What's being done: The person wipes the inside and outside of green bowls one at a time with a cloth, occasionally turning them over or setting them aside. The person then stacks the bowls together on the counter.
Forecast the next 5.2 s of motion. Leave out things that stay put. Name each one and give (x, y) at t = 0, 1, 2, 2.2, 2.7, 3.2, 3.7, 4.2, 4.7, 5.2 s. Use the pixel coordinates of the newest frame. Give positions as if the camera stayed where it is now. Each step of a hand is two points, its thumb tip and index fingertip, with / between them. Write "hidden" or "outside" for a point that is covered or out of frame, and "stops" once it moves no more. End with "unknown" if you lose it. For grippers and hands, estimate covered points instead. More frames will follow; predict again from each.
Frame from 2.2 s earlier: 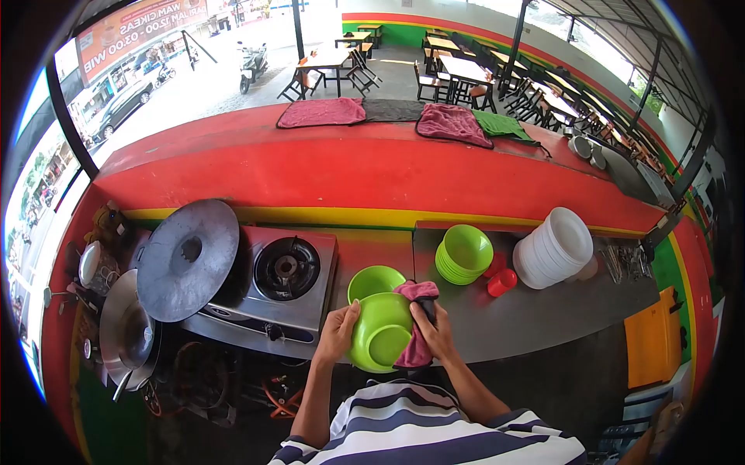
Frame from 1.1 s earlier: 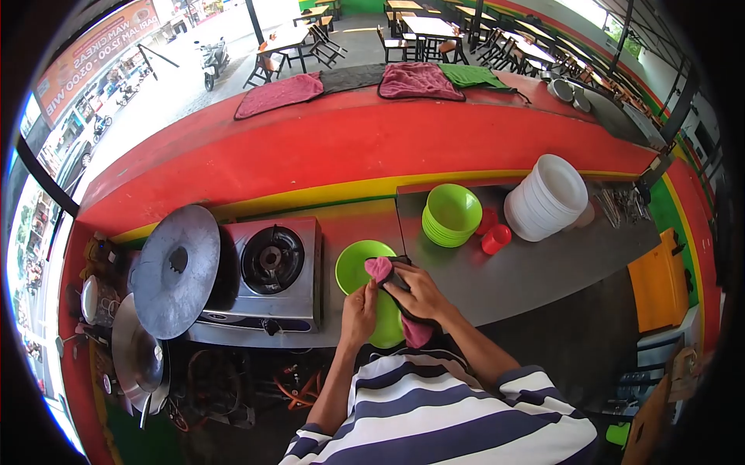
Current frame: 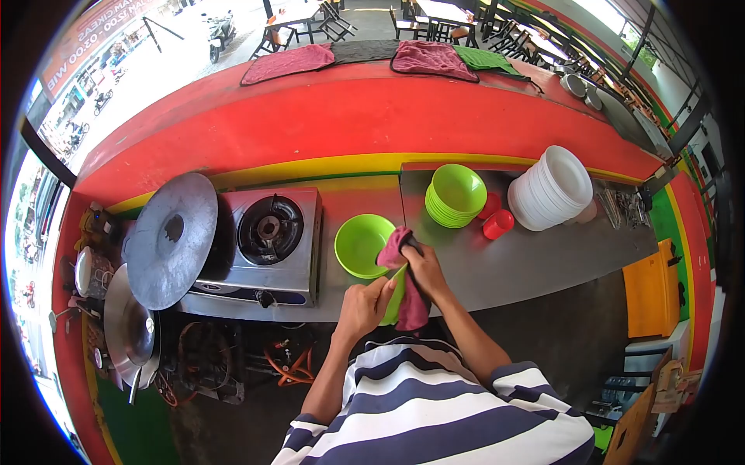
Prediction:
pink and dark gray cloth: (406, 279) (403, 274) (453, 258) (468, 272) (494, 218) (499, 214) (490, 192) (434, 241) (432, 274) (403, 287)
green plastic bowl: (392, 295) (368, 253) (361, 241) stops
green plastic bowl: (459, 188) (459, 188) (459, 188) (459, 188) (460, 189) (466, 176) (481, 192) (447, 221) (432, 264) (408, 264)
left hand: (393, 282)/(382, 294) (344, 265)/(330, 250) (402, 238)/(399, 235) (426, 224)/(422, 223) (452, 195)/(431, 186) (447, 178)/(435, 165) (470, 177)/(463, 169) (428, 213)/(426, 202) (416, 238)/(416, 232) (384, 235)/(388, 230)
right hand: (404, 247)/(400, 251) (399, 260)/(400, 255) (472, 264)/(455, 263) (466, 264)/(464, 263) (497, 213)/(492, 212) (499, 209)/(495, 207) (486, 218)/(487, 198) (427, 244)/(419, 238) (428, 300)/(432, 278) (403, 323)/(404, 300)

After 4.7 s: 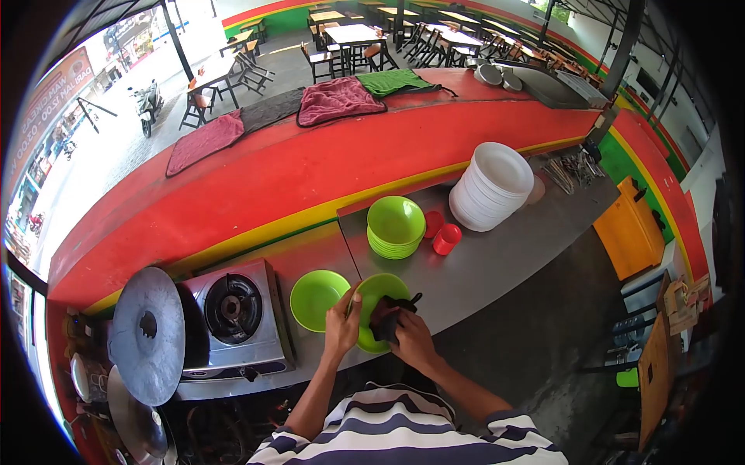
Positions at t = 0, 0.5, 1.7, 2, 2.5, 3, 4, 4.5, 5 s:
pink and dark gray cloth: (388, 316) (362, 338) (348, 340) (335, 347) (334, 351) (324, 351) (350, 344) (355, 340) (367, 358)
green plastic bowl: (382, 310) (359, 318) (343, 327) (341, 327) (337, 328) (325, 327) (340, 334) (344, 333) (336, 330)
left hand: (358, 293)/(358, 285) (327, 299)/(331, 290) (319, 331)/(325, 306) (323, 330)/(321, 305) (318, 332)/(319, 307) (315, 333)/(307, 309) (320, 325)/(310, 304) (324, 326)/(317, 304) (302, 323)/(317, 311)
right hand: (391, 341)/(388, 320) (374, 368)/(366, 350) (370, 368)/(352, 351) (348, 374)/(335, 347) (348, 376)/(332, 350) (331, 374)/(317, 348) (357, 349)/(346, 335) (360, 341)/(350, 328) (374, 360)/(362, 343)

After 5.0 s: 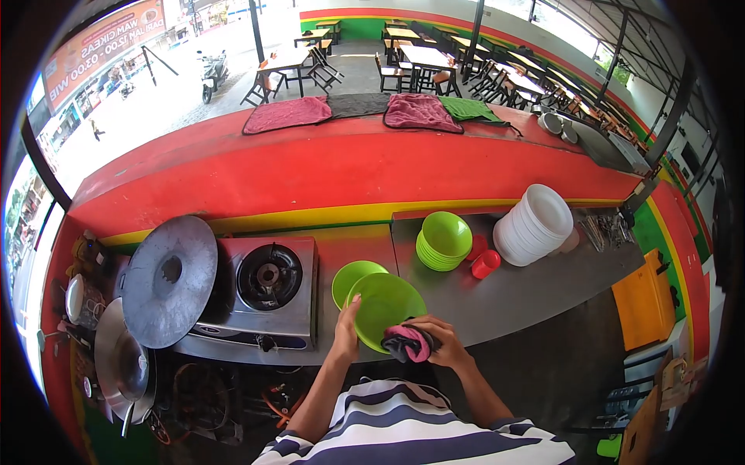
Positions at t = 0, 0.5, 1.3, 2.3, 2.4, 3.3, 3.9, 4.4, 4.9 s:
pink and dark gray cloth: (409, 343) (435, 316) (441, 331) (399, 314) (409, 312) (405, 287) (401, 308) (390, 315) (404, 302)
green plastic bowl: (385, 312) (380, 310) (393, 338) (382, 338) (376, 327) (384, 325) (373, 313) (359, 314) (372, 317)
left hand: (353, 298)/(367, 292) (352, 298)/(361, 291) (349, 313)/(362, 308) (356, 311)/(373, 329) (341, 306)/(363, 319) (354, 311)/(369, 328) (344, 299)/(361, 316) (325, 301)/(345, 317) (346, 313)/(355, 331)
right hand: (413, 347)/(409, 327) (432, 322)/(448, 304) (429, 339)/(425, 327) (399, 333)/(396, 319) (401, 332)/(401, 317) (404, 294)/(396, 284) (389, 330)/(388, 319) (377, 341)/(375, 328) (402, 297)/(393, 295)

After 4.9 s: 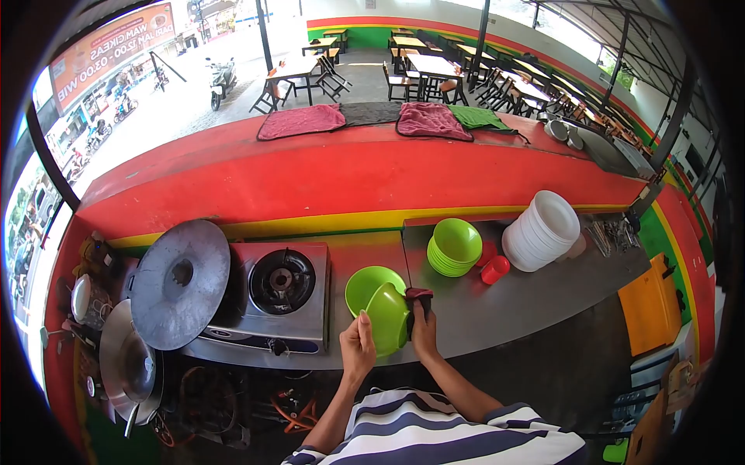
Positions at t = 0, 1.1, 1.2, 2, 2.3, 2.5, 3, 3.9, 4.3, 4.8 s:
pink and dark gray cloth: (418, 305) (408, 331) (407, 328) (429, 301) (456, 279) (473, 268) (485, 259) (486, 262) (487, 257) (492, 329)
green plastic bowl: (387, 320) (366, 315) (366, 312) (375, 294) stops
green plastic bowl: (458, 241) (458, 241) (458, 241) (458, 241) (458, 241) (458, 241) (457, 240) (482, 230) (487, 255) (489, 331)
left hand: (363, 314)/(371, 333) (340, 324)/(343, 315) (342, 322)/(344, 314) (368, 296)/(342, 292) (411, 257)/(387, 249) (440, 241)/(416, 237) (451, 253)/(428, 242) (468, 236)/(462, 227) (474, 261)/(462, 252) (486, 335)/(472, 327)
right hand: (416, 300)/(407, 298) (397, 321)/(403, 320) (397, 319)/(402, 318) (428, 289)/(427, 289) (459, 265)/(459, 268) (479, 254)/(479, 258) (485, 249)/(484, 250) (494, 249)/(490, 251) (487, 262)/(483, 251) (489, 358)/(486, 338)

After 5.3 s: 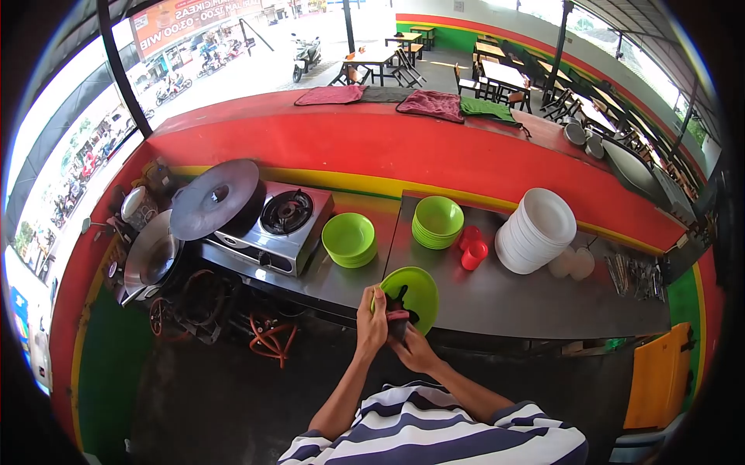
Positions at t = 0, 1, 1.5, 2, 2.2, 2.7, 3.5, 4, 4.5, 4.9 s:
pink and dark gray cloth: (398, 316) (487, 263) (497, 253) (480, 277) (482, 271) (471, 277) (472, 277) (473, 275) (481, 257) (493, 279)
green plastic bowl: (407, 301) (484, 256) (496, 254) (489, 244) (483, 246) (474, 246) (476, 247) (477, 251) stops
left hand: (377, 291)/(386, 290) (475, 245)/(468, 239) (491, 243)/(483, 238) (484, 233)/(474, 228) (486, 232)/(474, 227) (468, 243)/(457, 225) (477, 253)/(458, 229) (463, 241)/(458, 233) (472, 245)/(462, 239) (463, 238)/(464, 239)
right hand: (390, 339)/(386, 323) (478, 289)/(476, 269) (483, 270)/(489, 239) (466, 297)/(466, 272) (470, 279)/(469, 259) (461, 294)/(460, 270) (462, 295)/(460, 274) (466, 301)/(461, 274) (468, 278)/(467, 253) (491, 304)/(485, 277)

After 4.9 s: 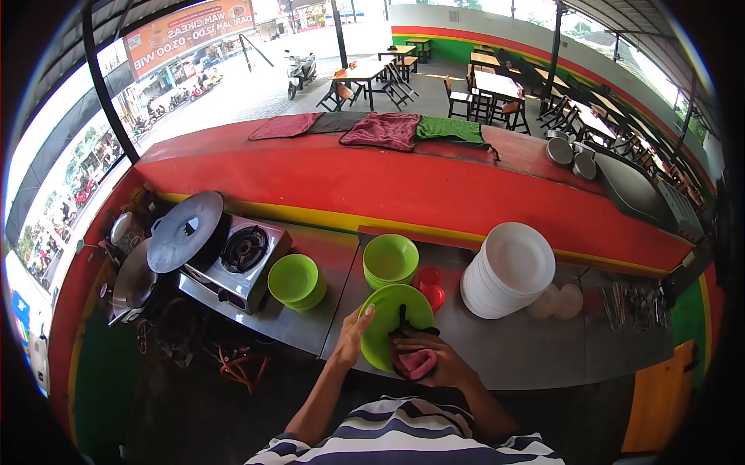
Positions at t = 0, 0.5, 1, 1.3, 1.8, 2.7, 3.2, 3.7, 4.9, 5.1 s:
pink and dark gray cloth: (413, 352) (426, 368) (456, 337) (422, 345) (423, 347) (450, 350) (445, 350) (457, 352) (431, 329) (402, 329)
green plastic bowl: (395, 325) (388, 343) (404, 345) (397, 363) (388, 363) (413, 356) (416, 360) (424, 337) (414, 310) (382, 306)
left hand: (372, 308)/(384, 302) (354, 312)/(376, 315) (362, 327)/(383, 337) (385, 333)/(394, 349) (378, 331)/(386, 349) (399, 322)/(406, 341) (408, 327)/(405, 347) (388, 315)/(403, 323) (396, 317)/(402, 326) (365, 305)/(372, 319)
right hand: (409, 379)/(400, 350) (418, 377)/(414, 360) (445, 334)/(445, 325) (428, 351)/(422, 334) (421, 356)/(424, 332) (438, 348)/(444, 334) (444, 337)/(438, 336) (467, 328)/(455, 329) (419, 342)/(440, 316) (396, 333)/(411, 313)

